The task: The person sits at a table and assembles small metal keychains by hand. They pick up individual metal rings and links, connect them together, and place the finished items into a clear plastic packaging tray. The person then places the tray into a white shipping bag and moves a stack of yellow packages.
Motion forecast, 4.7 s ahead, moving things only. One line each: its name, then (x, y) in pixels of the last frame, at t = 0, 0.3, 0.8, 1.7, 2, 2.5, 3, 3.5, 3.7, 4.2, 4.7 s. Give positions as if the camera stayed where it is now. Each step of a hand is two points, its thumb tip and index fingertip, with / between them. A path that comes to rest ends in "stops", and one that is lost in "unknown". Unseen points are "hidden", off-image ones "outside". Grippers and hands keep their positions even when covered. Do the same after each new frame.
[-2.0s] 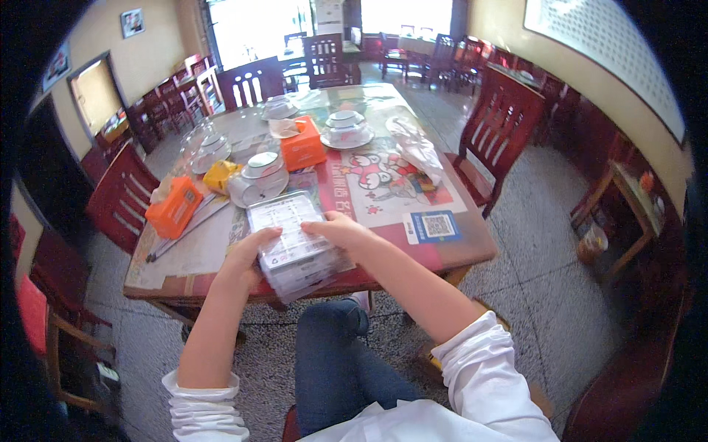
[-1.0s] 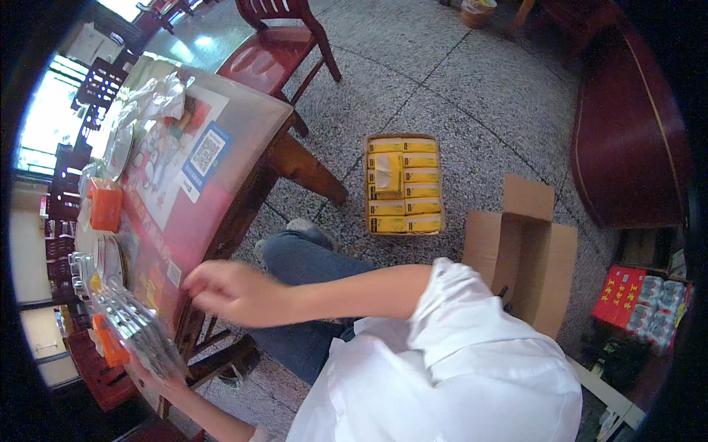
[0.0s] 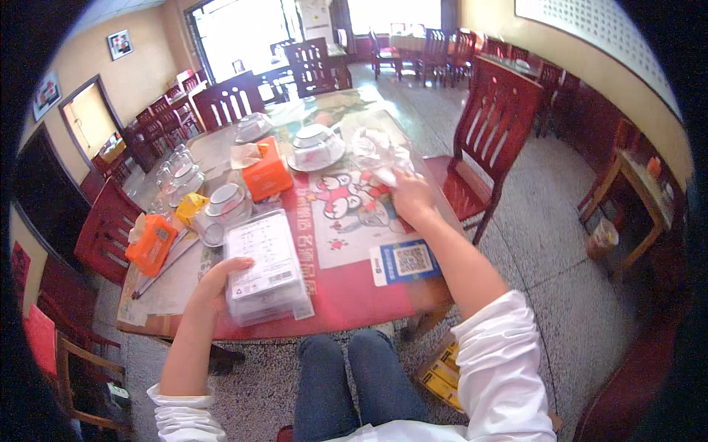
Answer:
stack of clear plastic packaging trays: (264, 269) (250, 271) (250, 271) (250, 271) (250, 271) (250, 271) (250, 271) (250, 271) (243, 261) (255, 258) (252, 338)
white plastic shipping bag: (382, 155) (367, 176) (277, 371) (287, 425) (243, 418) (275, 415) (173, 400) (184, 308) (179, 309) (185, 314) (216, 313)
left hand: (244, 265)/(252, 259) (237, 261)/(215, 241) (240, 356)/(238, 333) outside outside outside/(255, 419) (136, 406)/(128, 386) (160, 314)/(152, 295) (150, 310)/(142, 294) (162, 300)/(156, 289) (202, 273)/(203, 259)
right hand: (386, 189)/(395, 171) (404, 205)/(395, 192) (362, 355)/(359, 332) (322, 360)/(307, 359) (308, 394)/(313, 372) (310, 385)/(305, 378) (296, 348)/(296, 327) (276, 255)/(297, 275) (261, 253)/(281, 255) (291, 254)/(297, 247) (314, 331)/(303, 320)

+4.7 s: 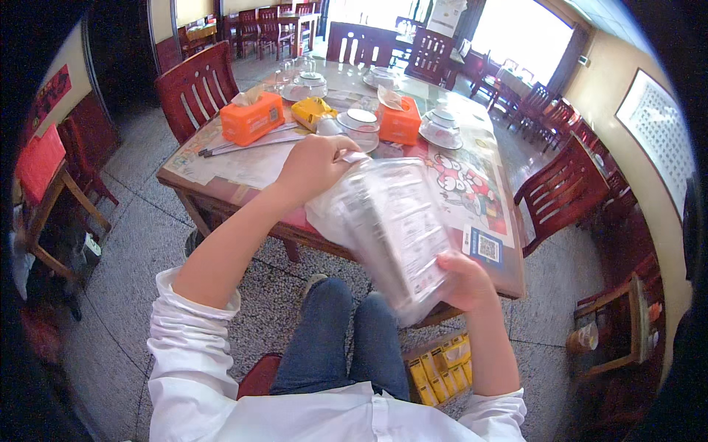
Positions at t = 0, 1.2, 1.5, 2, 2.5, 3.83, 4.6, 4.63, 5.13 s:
stack of clear plastic packaging trays: (400, 238) (388, 254) (387, 237) (396, 230) (399, 225) (409, 229) (404, 233) (406, 231) (411, 221)
white plastic shipping bag: (337, 204) (377, 186) (375, 161) (397, 161) (395, 182) (405, 192) (390, 194) (388, 194) (395, 196)
left hand: (350, 164)/(355, 154) (356, 210)/(370, 197) (380, 220)/(399, 206) (342, 206)/(348, 168) (364, 235)/(371, 215) (360, 239)/(348, 203) (389, 236)/(410, 210) (389, 232)/(412, 207) (403, 241)/(413, 212)
right hand: (440, 258)/(418, 248) (416, 268)/(399, 260) (407, 254)/(396, 244) (421, 256)/(405, 244) (415, 251)/(407, 239) (431, 239)/(417, 230) (436, 207)/(421, 219) (435, 211)/(423, 225) (416, 260)/(423, 253)

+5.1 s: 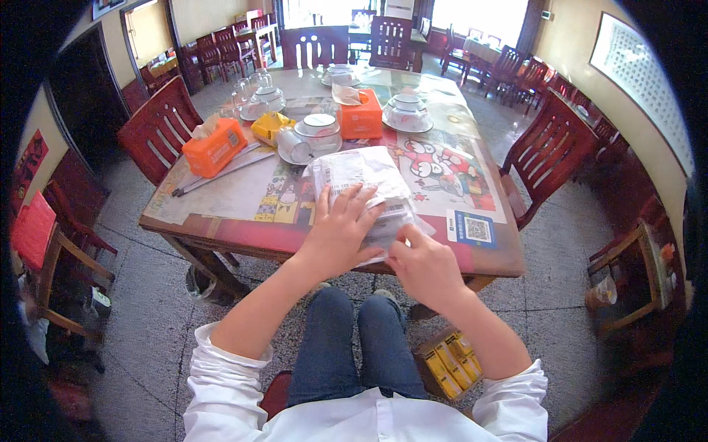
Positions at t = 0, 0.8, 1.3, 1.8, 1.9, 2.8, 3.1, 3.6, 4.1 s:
white plastic shipping bag: (363, 197) (361, 198) (359, 197) (362, 198) (346, 191) (321, 174) (362, 210) stops
cardboard box of yellow packages: (454, 362) (454, 362) (454, 362) (454, 362) (454, 362) (454, 362) (489, 344) (471, 358) (453, 335)
left hand: (377, 243)/(380, 211) (341, 238)/(328, 233) (345, 226)/(322, 231) (335, 218)/(325, 221) (312, 211)/(306, 206) (314, 185)/(309, 166) (372, 217)/(377, 196) (198, 211)/(197, 205) (178, 211)/(180, 198)
right hand: (394, 260)/(399, 252) (423, 238)/(430, 225) (405, 211)/(416, 213) (391, 209)/(401, 208) (363, 210)/(375, 197) (439, 372)/(427, 376) (431, 374)/(427, 368) (444, 373)/(441, 371) (441, 373)/(435, 372)

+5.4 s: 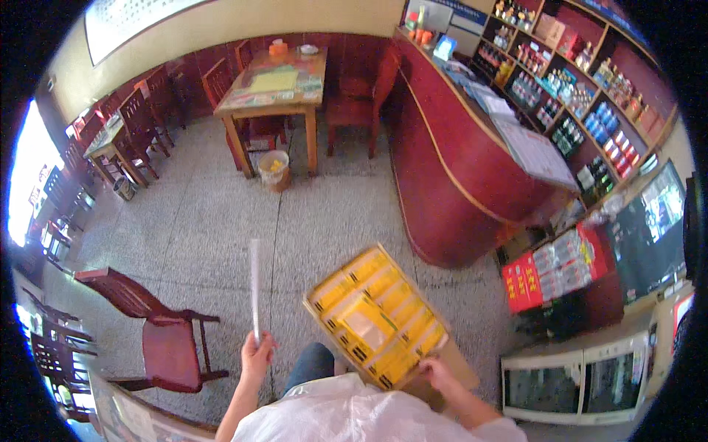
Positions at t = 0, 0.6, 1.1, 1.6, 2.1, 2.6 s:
cardboard box of yellow packages: (376, 316) (411, 300) (458, 307) (521, 239) (524, 186) (505, 152)
long thin silver-white strips: (256, 292) (397, 159) (430, 71) (494, 103) (474, 120) (466, 143)
left hand: (268, 337)/(268, 337) (362, 173)/(359, 177) (412, 96)/(411, 102) (490, 119)/(487, 123) (480, 133)/(474, 132) (480, 151)/(475, 147)
right hand: (421, 363)/(416, 359) (378, 377)/(382, 377) (412, 378)/(414, 375) (506, 306)/(505, 312) (516, 240)/(510, 242) (501, 195)/(498, 199)

